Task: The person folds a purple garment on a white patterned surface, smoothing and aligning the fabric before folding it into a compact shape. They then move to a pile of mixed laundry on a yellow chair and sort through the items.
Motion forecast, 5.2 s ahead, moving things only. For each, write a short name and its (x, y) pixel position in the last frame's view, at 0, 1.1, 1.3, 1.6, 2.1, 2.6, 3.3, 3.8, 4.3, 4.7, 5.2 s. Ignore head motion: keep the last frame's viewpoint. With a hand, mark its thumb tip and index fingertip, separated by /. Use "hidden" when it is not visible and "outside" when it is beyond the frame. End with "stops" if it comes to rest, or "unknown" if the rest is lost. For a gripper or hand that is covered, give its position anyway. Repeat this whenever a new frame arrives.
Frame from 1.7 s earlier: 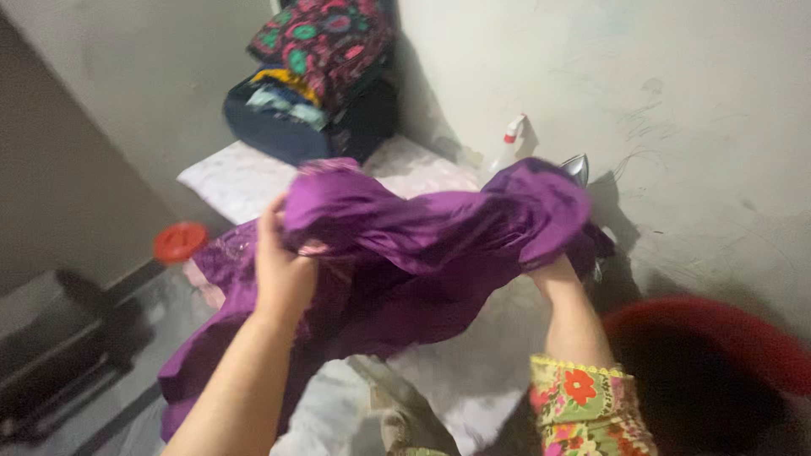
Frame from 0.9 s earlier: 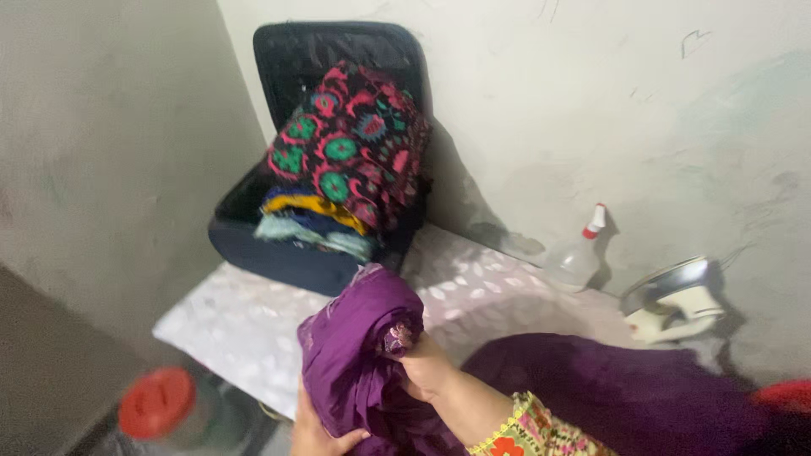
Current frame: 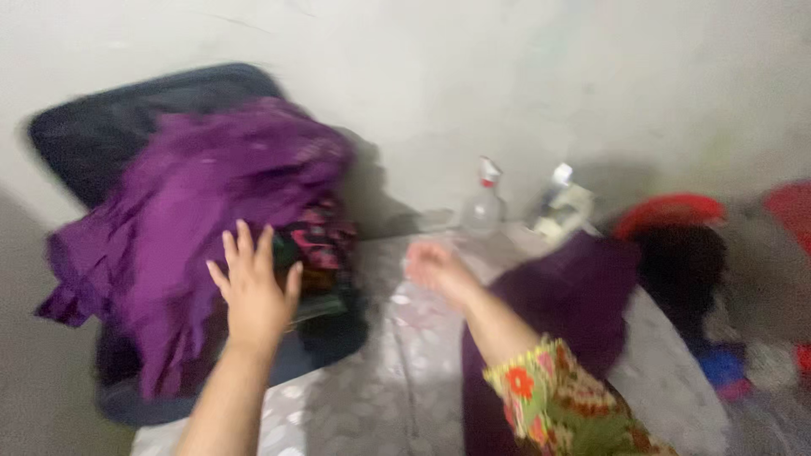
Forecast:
plain purple trousers: (558, 310) (476, 335) (470, 329) (484, 333) (483, 323) (493, 337) (507, 326) (494, 327) (520, 323) (540, 309) (563, 284)
left hand: (298, 268)/(265, 229) (398, 357)/(392, 348) (491, 397)/(490, 383) (513, 397)/(498, 379) (356, 411)/(325, 400) (291, 439)/(254, 434) (405, 390)/(395, 369) (408, 345)/(390, 330) (451, 275)/(465, 264) (604, 299)/(609, 276) (457, 290)/(462, 262)
right hand: (415, 261)/(412, 253) (692, 308)/(686, 285) (628, 344)/(615, 329) (547, 366)/(535, 355) (615, 278)/(612, 273) (626, 285)/(624, 279) (441, 398)/(438, 364) (478, 396)/(479, 368) (627, 318)/(627, 299) (658, 317)/(647, 301) (701, 292)/(695, 280)

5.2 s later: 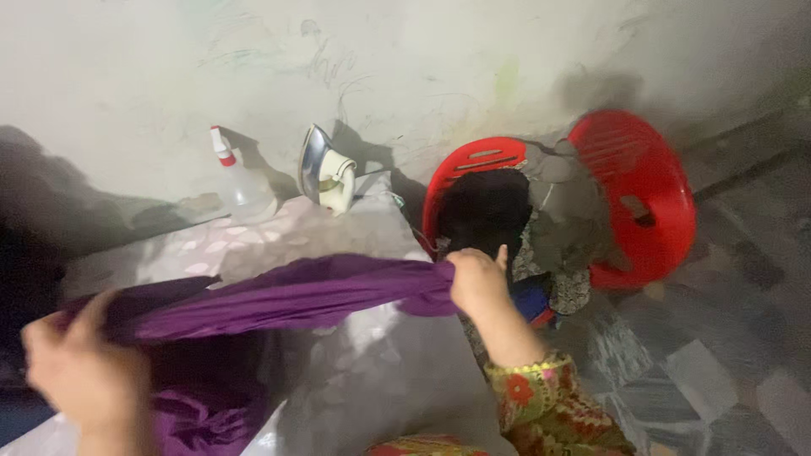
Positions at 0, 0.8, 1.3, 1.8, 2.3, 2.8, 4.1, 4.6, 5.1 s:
plain purple trousers: (260, 310) (260, 362) (255, 361) (237, 360) (242, 354) (248, 360) outside outside outside
left hand: (106, 347)/(109, 306) (140, 357)/(120, 310) (173, 276)/(169, 275) (377, 380)/(379, 359) (380, 350)/(385, 333) (370, 351)/(367, 311) outside outside outside
right hand: (453, 276)/(448, 263) (412, 429)/(407, 406) (431, 394)/(429, 382) (414, 370)/(407, 357) (409, 354)/(409, 343) (383, 342)/(372, 325) outside outside outside

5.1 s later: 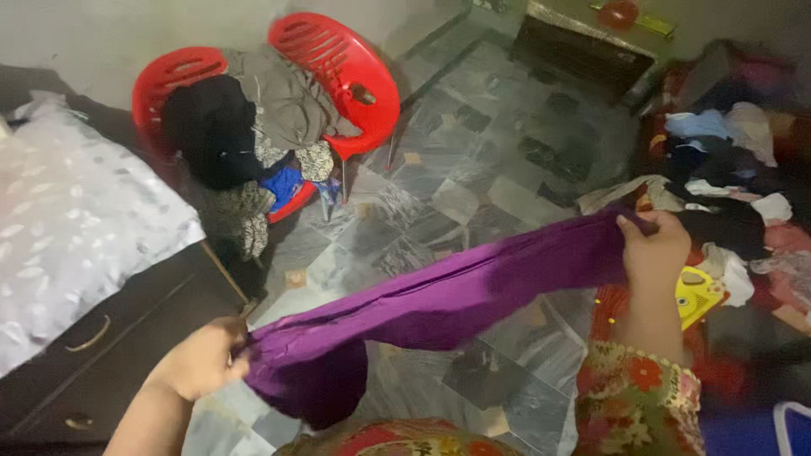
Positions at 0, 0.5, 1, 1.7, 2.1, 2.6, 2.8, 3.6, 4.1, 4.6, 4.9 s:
plain purple trousers: (412, 304) (372, 303) (132, 355) outside (63, 211) (34, 209) outside (30, 215) (25, 210) (23, 211) (11, 212)
left hand: (245, 360)/(241, 347) (203, 361)/(190, 336) outside outside (56, 318)/(37, 326) (61, 281)/(37, 289) outside outside outside outside outside
right hand: (622, 220)/(638, 220) (544, 181)/(554, 173) (322, 160)/(325, 156) (210, 66)/(203, 55) (236, 146)/(233, 143) (47, 260)/outside (27, 260)/(50, 259) (36, 250)/(59, 252) (34, 238)/(58, 242) (63, 229)/(86, 234) (49, 226)/(71, 233)

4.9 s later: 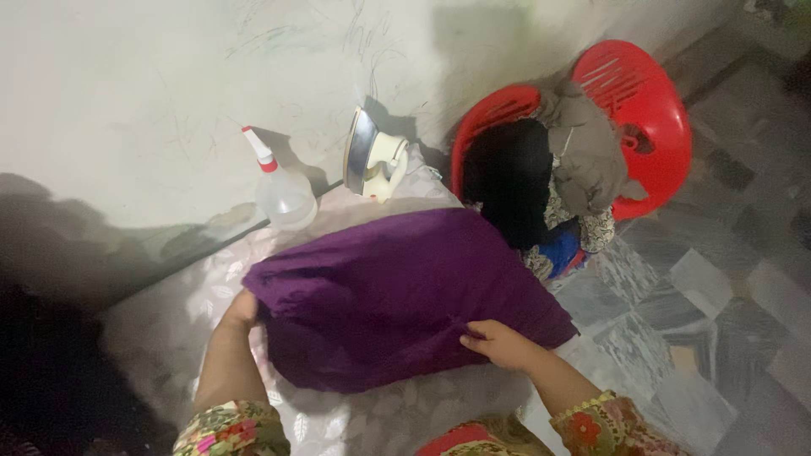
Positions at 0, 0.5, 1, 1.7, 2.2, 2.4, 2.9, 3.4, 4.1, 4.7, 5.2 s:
plain purple trousers: (405, 298) (407, 299) (411, 296) (408, 303) (385, 317) (380, 311) (444, 288) (462, 281) (499, 283) (409, 309) (371, 350)
left hand: (269, 272)/(280, 273) (288, 322)/(291, 314) (273, 332)/(271, 323) (270, 329)/(281, 332) (230, 375)/(220, 386) (231, 367)/(224, 379) (479, 349)/(450, 303) (446, 326)/(418, 308) (485, 299)/(466, 300) (343, 362)/(335, 348) (300, 430)/(290, 420)
right hand: (460, 341)/(466, 344) (462, 345)/(465, 349) (464, 336)/(466, 330) (475, 388)/(470, 384) (436, 345)/(438, 333) (415, 314)/(408, 281) (468, 271)/(457, 267) (468, 326)/(450, 301) (535, 279)/(524, 254) (510, 321)/(488, 288) (466, 317)/(461, 289)

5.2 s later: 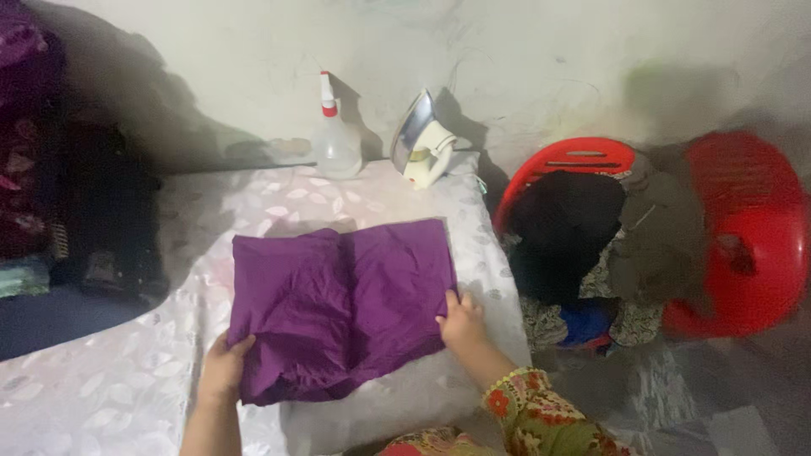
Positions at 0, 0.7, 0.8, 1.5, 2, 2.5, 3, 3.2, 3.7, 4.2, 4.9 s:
purple embroidered shirt: (25, 61) (25, 61) (25, 61) (25, 61) (25, 61) (25, 61) (25, 61) (25, 61) outside (39, 254) (460, 354)
plain purple trousers: (340, 307) (384, 288) (393, 295) (399, 291) (400, 300) (360, 306) (231, 210) stops
left hand: (251, 337)/(250, 326) (393, 346)/(388, 300) (387, 347)/(380, 296) (411, 362)/(404, 306) (378, 332)/(361, 330) (319, 329)/(306, 317) (151, 295)/(125, 259) outside (111, 356)/(126, 341) (34, 314)/outside (251, 304)/(226, 273)
right hand: (435, 321)/(445, 296) (435, 269)/(411, 281) (445, 275)/(425, 284) (401, 322)/(410, 278) (436, 305)/(444, 305) (381, 301)/(376, 301) (268, 230)/(289, 211) (179, 215)/(183, 180) (67, 119)/(112, 106) (245, 258)/(233, 231) (670, 273)/(657, 246)

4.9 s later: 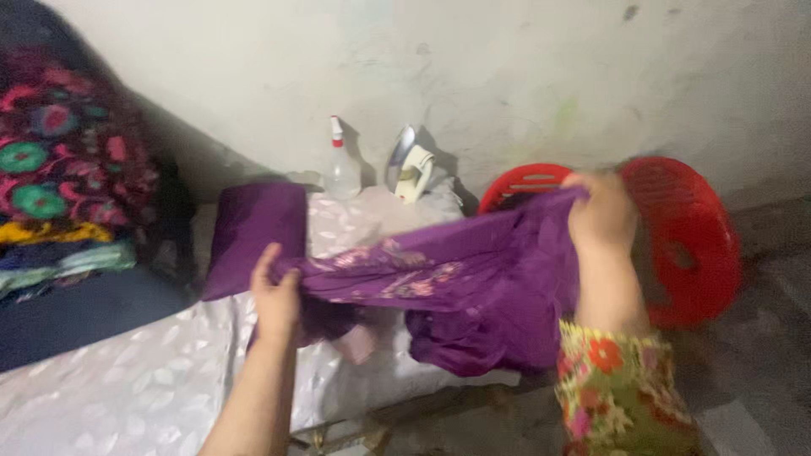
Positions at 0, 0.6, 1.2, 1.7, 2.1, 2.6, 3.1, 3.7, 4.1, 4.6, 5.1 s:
purple embroidered shirt: (456, 272) (358, 319) (330, 327) (341, 339) (323, 325) (312, 374) outside outside outside outside outside
left hand: (295, 271)/(276, 249) (246, 324)/(226, 292) (357, 300)/(343, 259) (340, 368)/(333, 362) (373, 361)/(374, 354) outside outside outside outside outside outside
right hand: (580, 197)/(569, 182) (411, 271)/(416, 246) (342, 396)/(328, 388) (435, 343)/(442, 328) (397, 405)/(386, 395) outside outside outside outside unknown

